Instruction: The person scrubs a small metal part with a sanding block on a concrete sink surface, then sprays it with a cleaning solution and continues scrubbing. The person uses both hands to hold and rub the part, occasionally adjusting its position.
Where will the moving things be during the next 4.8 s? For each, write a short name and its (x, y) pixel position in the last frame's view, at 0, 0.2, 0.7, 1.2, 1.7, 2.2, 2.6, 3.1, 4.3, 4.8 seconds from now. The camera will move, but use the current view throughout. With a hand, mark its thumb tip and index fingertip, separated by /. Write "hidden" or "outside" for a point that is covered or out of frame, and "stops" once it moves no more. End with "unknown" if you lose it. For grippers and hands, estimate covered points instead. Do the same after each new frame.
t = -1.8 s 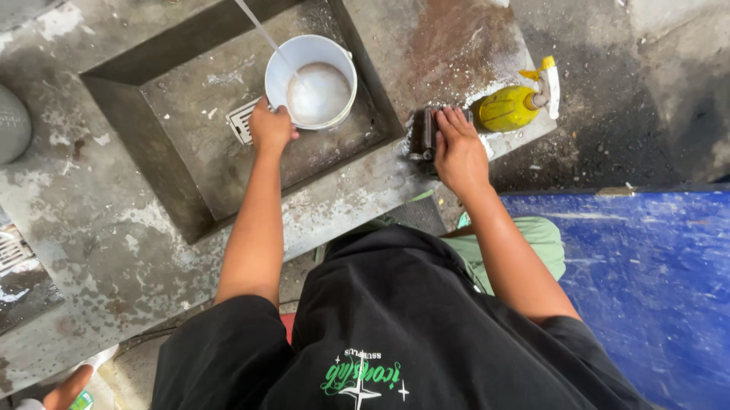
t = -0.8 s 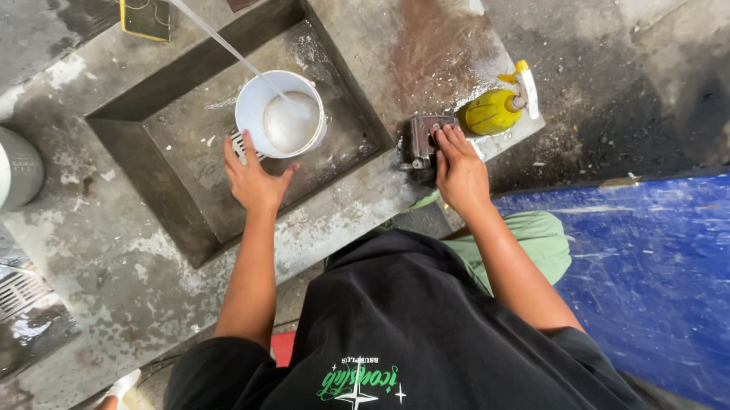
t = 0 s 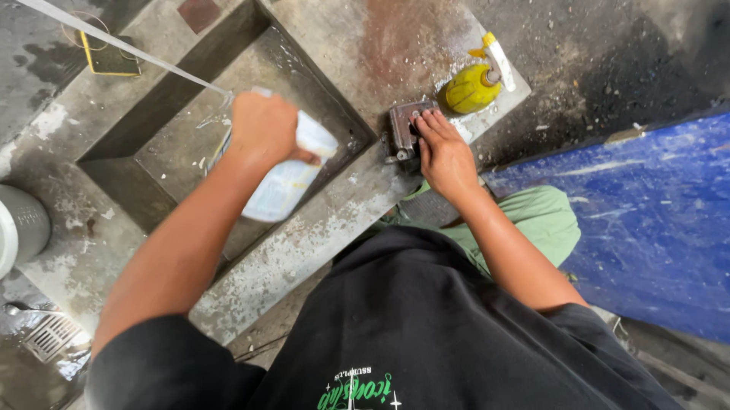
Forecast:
white plastic bucket: (287, 171) (315, 153) (307, 100) (274, 123) (264, 125) stops
dark brown metal part: (412, 129) (416, 131) (423, 131) (421, 140) (419, 145) (415, 151) (418, 146) (409, 150) (408, 147) (413, 141)
left hand: (314, 171)/(276, 136) (343, 153)/(313, 105) (314, 147)/(279, 123) (299, 163)/(283, 157) (411, 199)/(377, 146) (427, 188)/(392, 130) (419, 185)/(388, 131) (419, 189)/(388, 135) (421, 187)/(388, 132) (422, 185)/(388, 129)
right hand: (424, 139)/(419, 118) (427, 144)/(424, 121) (435, 147)/(432, 124) (430, 153)/(423, 130) (425, 156)/(421, 139) (421, 151)/(416, 129) (408, 166)/(407, 145) (404, 158)/(405, 138) (403, 149)/(402, 130) (408, 157)/(406, 138)

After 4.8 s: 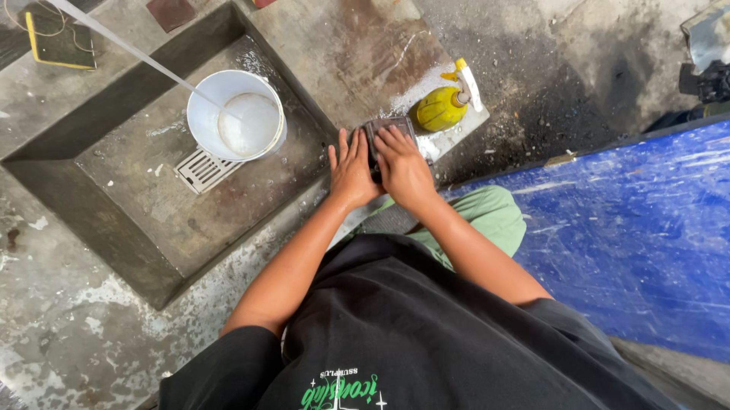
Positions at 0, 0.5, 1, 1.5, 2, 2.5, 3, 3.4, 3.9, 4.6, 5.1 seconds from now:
left hand: (392, 185)/(360, 129) (387, 175)/(358, 122) (386, 173)/(357, 121) (386, 178)/(355, 122) (379, 157)/(357, 113) (385, 174)/(354, 122) (393, 182)/(353, 120) stops
right hand: (380, 156)/(378, 138) (380, 164)/(377, 144) (378, 165)/(375, 146) (374, 150)/(372, 134) (372, 160)/(377, 129) (372, 152)/(393, 114) (404, 121)/(406, 105) (397, 146)/(399, 113) (398, 135)/(396, 116) (400, 137)/(399, 114) (403, 142)/(401, 119)

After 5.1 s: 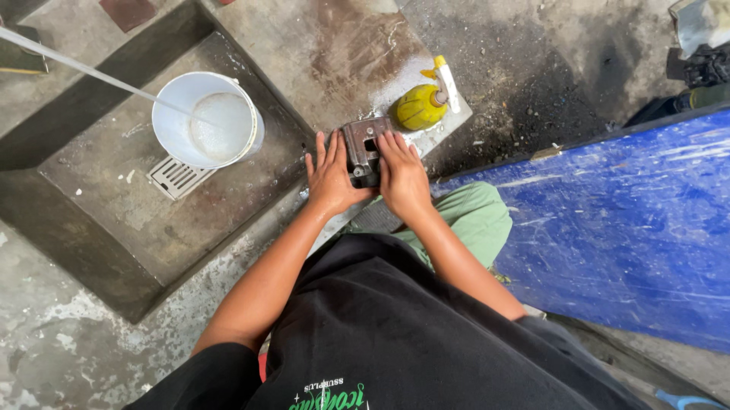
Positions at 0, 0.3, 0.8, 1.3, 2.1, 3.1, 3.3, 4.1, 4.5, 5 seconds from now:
dark brown metal part: (366, 149) (364, 154) (371, 144) (368, 145) (382, 139) (372, 141) (364, 152) (375, 147) (377, 144) (370, 145)
left hand: (378, 193)/(338, 132) (382, 195)/(339, 133) (373, 188)/(342, 129) (373, 196)/(338, 138) (369, 179)/(348, 137) (376, 181)/(346, 124) (383, 195)/(347, 134) (378, 182)/(345, 127) (365, 165)/(349, 128) (379, 193)/(348, 139)
right hand: (384, 156)/(382, 133) (374, 131)/(372, 110) (371, 173)/(366, 149) (374, 171)/(368, 147) (350, 156)/(346, 135) (365, 171)/(364, 143) (361, 149)/(358, 128) (371, 175)/(368, 152) (358, 173)/(356, 149) (362, 158)/(361, 137)

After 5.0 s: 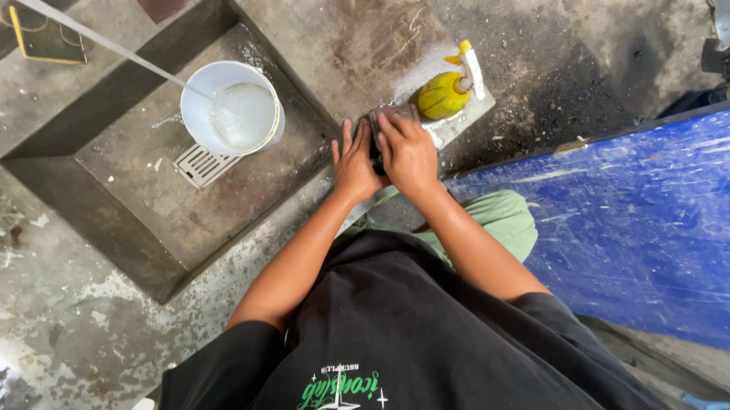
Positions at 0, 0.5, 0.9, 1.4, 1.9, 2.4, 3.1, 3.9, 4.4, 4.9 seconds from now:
left hand: (396, 179)/(365, 124) (383, 151)/(369, 114) (389, 168)/(370, 125) (394, 169)/(370, 124) (393, 160)/(371, 118) (385, 149)/(373, 113) (392, 162)/(369, 121) (380, 152)/(368, 112) (393, 165)/(366, 113) (400, 177)/(366, 119)
right hand: (380, 141)/(380, 120) (369, 149)/(370, 125) (365, 141)/(369, 113) (369, 143)/(371, 113) (374, 143)/(375, 117) (378, 153)/(378, 125) (371, 139)/(372, 114) (380, 168)/(384, 136) (390, 166)/(388, 137) (405, 144)/(407, 114)

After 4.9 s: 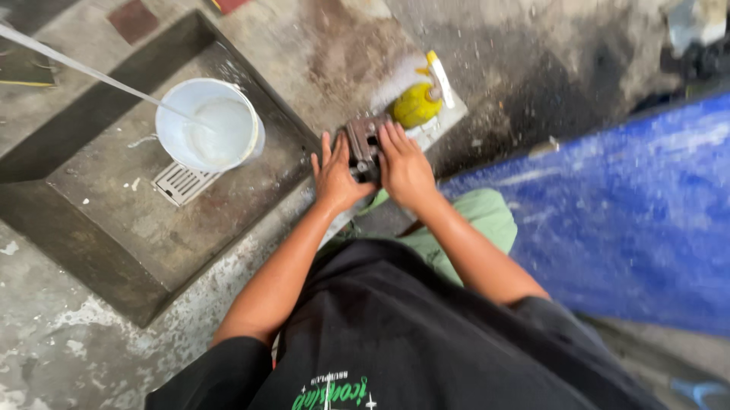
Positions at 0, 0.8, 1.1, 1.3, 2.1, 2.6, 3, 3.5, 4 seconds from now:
right hand: (381, 154)/(382, 126) (386, 160)/(388, 132) (377, 143)/(380, 116) (386, 161)/(386, 133) (385, 160)/(385, 134) (390, 172)/(391, 145) (386, 150)/(387, 124) (371, 149)/(369, 123) (383, 161)/(383, 138)

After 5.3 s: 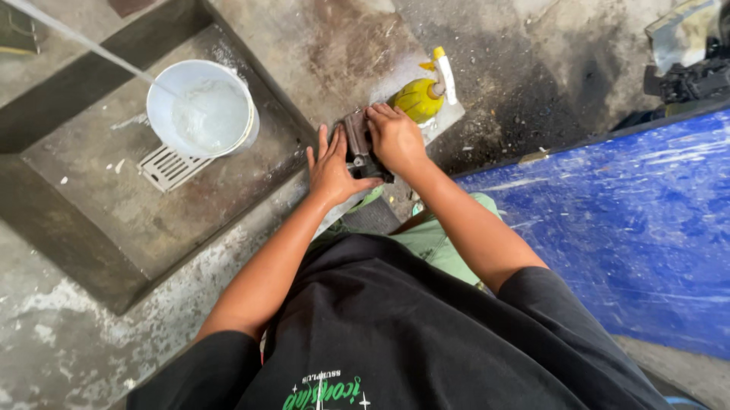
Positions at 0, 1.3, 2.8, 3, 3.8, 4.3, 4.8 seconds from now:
left hand: (381, 186)/(341, 127) (379, 183)/(344, 125) (380, 187)/(340, 128) (375, 187)/(342, 127) outside outside (188, 136)/(196, 142)

